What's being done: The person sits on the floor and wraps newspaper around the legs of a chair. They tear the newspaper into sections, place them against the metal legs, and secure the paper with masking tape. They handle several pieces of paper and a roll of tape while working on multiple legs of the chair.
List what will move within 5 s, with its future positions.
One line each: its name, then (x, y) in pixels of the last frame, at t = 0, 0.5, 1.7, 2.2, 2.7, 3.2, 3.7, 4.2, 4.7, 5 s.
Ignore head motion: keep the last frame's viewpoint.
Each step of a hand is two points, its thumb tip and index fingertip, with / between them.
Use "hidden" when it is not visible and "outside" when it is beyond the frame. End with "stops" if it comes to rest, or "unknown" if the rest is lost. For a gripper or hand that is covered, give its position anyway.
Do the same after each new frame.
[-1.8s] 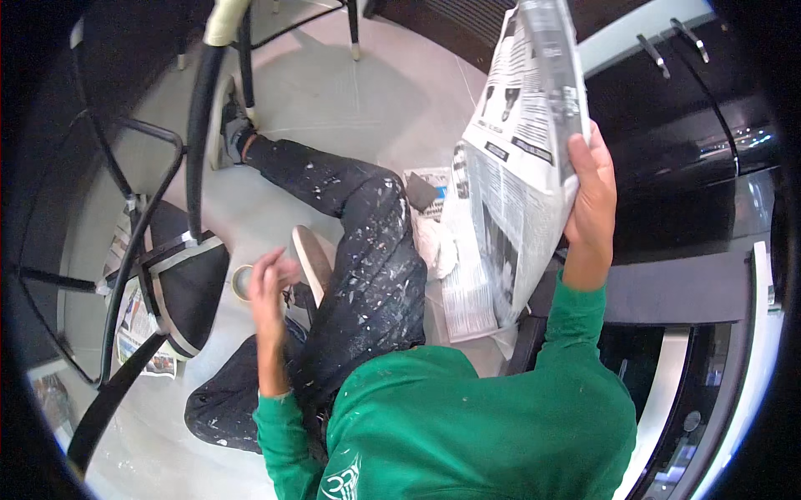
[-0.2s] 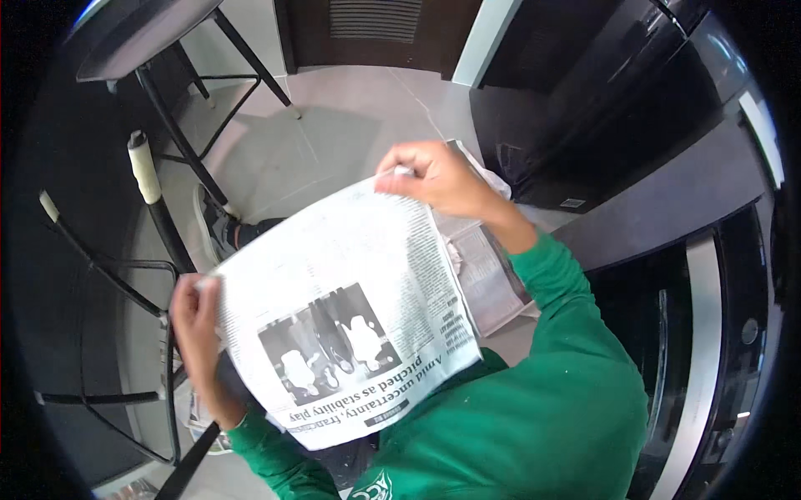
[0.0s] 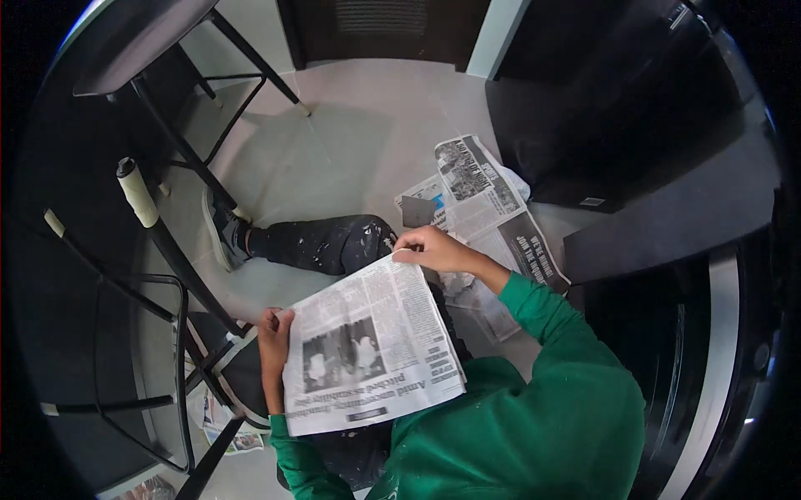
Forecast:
folded newspaper: (369, 347) (372, 331) (363, 327) (347, 328) (353, 324) (369, 308) (372, 298) (374, 292) (381, 282) (376, 281)
flat gray metal scraper: (417, 210) (417, 208) (468, 288) (432, 274) (432, 274) (432, 274) (432, 274) hidden hidden hidden
left hand: (288, 308)/(287, 309) (324, 335)/(295, 322) (402, 367)/(400, 349) (335, 368)/(333, 357) (369, 372)/(364, 357) (327, 332)/(302, 328) (329, 350)/(324, 342) (307, 316)/(311, 315) (320, 309)/(322, 306) (315, 302)/(315, 300)
right hand: (397, 247)/(398, 245) (423, 218)/(432, 191) (473, 261)/(466, 261) (447, 237)/(447, 231) (380, 229)/(371, 228) (395, 220)/(388, 220) (398, 219)/(397, 218) (442, 231)/(437, 231) (438, 230)/(437, 228) (399, 216)/(399, 213)

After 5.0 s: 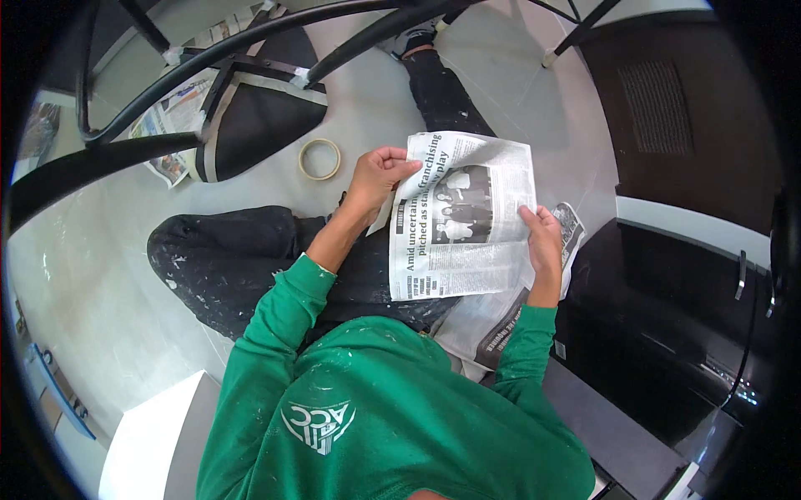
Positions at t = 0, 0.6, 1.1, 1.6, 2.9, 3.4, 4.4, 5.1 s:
left hand: (416, 163)/(412, 159) (416, 167)/(413, 166) (418, 207)/(416, 205) (417, 211)/(408, 215) (439, 167)/(439, 171) (443, 166)/(441, 168) (437, 162)/(437, 164) (427, 157)/(427, 156)
right hand: (526, 208)/(523, 204) (524, 233)/(519, 231) (532, 230)/(522, 228) (535, 193)/(524, 191) (535, 185)/(528, 184) (543, 185)/(534, 184) (532, 199)/(522, 197) (523, 229)/(521, 222)

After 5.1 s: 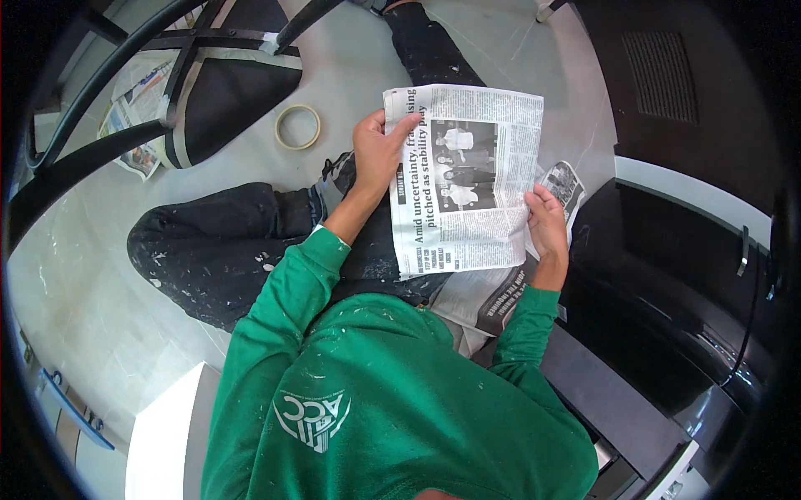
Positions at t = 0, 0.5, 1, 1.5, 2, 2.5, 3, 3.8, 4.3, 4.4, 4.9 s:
folded newspaper: (463, 179) (445, 167) (448, 164) (447, 181) (453, 186) (455, 180) (456, 178) (459, 177) (456, 178) stops
left hand: (419, 118)/(419, 116) (381, 123)/(381, 122) (381, 121)/(380, 115) (406, 139)/(384, 102) (513, 179)/(509, 119) (440, 93)/(429, 96) (435, 90)/(427, 97) (422, 90)/(415, 96) (418, 96)/(413, 100) (419, 96)/(414, 100) (407, 102)/(403, 103)
right hand: (526, 194)/(524, 185) (524, 200)/(521, 194) (517, 191)/(515, 188) (525, 183)/(514, 188) (537, 189)/(534, 180) (543, 180)/(533, 176) (553, 170)/(538, 165) (546, 164)/(535, 163) (546, 162)/(535, 159) (547, 160)/(537, 156) (546, 150)/(534, 149)

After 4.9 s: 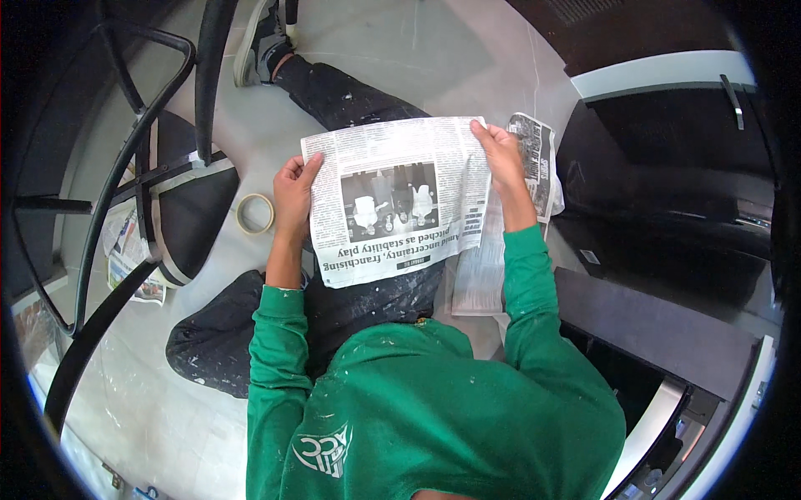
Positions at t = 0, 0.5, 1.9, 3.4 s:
flat gray metal scraper: hidden hidden (475, 233) (486, 173)
left hand: (318, 155)/(319, 157) (452, 173)/(426, 126) (441, 288)/(468, 259) (477, 219)/(465, 169)
right hand: (473, 123)/(464, 128) (467, 129)/(458, 132) (474, 229)/(483, 225) (490, 154)/(482, 151)

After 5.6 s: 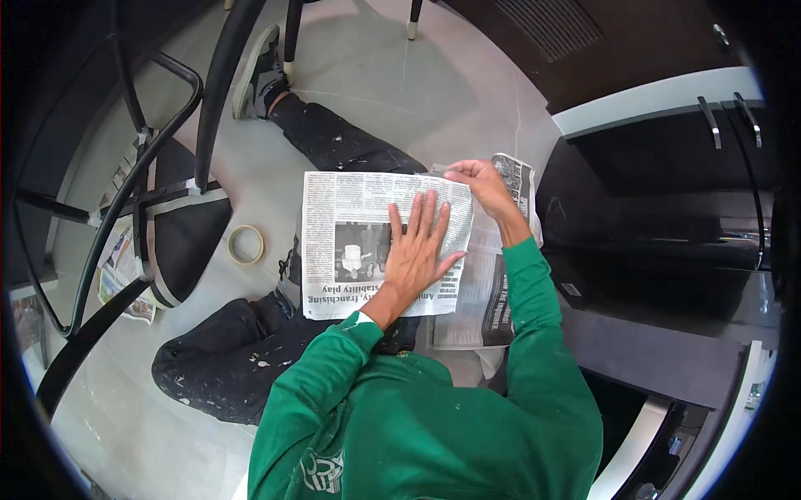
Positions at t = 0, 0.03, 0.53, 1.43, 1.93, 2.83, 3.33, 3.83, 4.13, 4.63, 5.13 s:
folded newspaper: (384, 244) (385, 244) (384, 244) (384, 248) (385, 251) (382, 243) (461, 174) (369, 256) (370, 250) (373, 246) (376, 247)
flat gray metal scraper: (438, 171) (438, 172) (428, 173) (407, 175) (393, 174) (468, 199) (670, 200) (436, 222) (435, 221) (497, 212) (480, 278)
right hand: (448, 177)/(445, 173) (448, 176)/(445, 172) (432, 178)/(428, 177) (414, 179)/(412, 177) (404, 174)/(404, 170) (480, 198)/(463, 194) (651, 202)/(651, 192) (464, 208)/(455, 205) (459, 206)/(453, 204) (525, 213)/(517, 207) (502, 262)/(498, 261)

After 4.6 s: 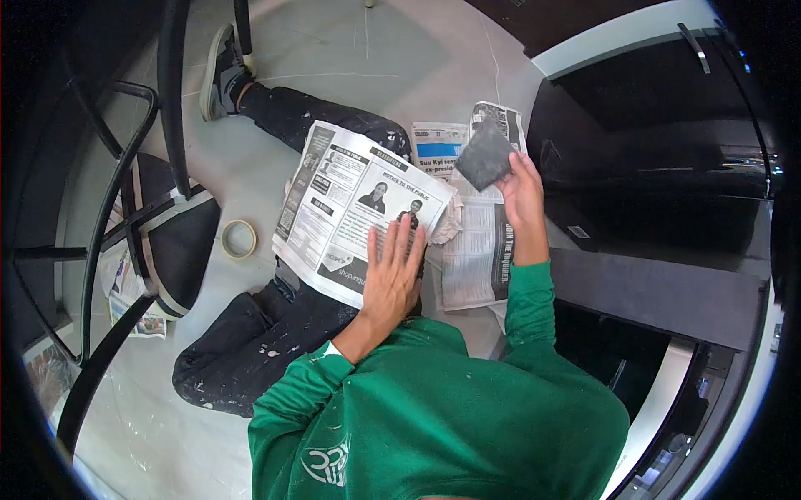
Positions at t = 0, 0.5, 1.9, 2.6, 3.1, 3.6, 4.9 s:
folded newspaper: (360, 212) (362, 213) hidden (359, 212) (344, 209) (347, 209) (471, 180)
flat gray metal scraper: (484, 157) (479, 230) hidden (437, 150) (444, 164) hidden hidden
left hand: (419, 283)/(423, 228) (403, 269)/(401, 262) unknown
right hand: (513, 154)/(505, 149) (499, 209)/(495, 208) (451, 195)/(449, 195) (461, 147)/(459, 148) (479, 165)/(463, 167) (423, 178)/(421, 146) (469, 123)/(474, 108)

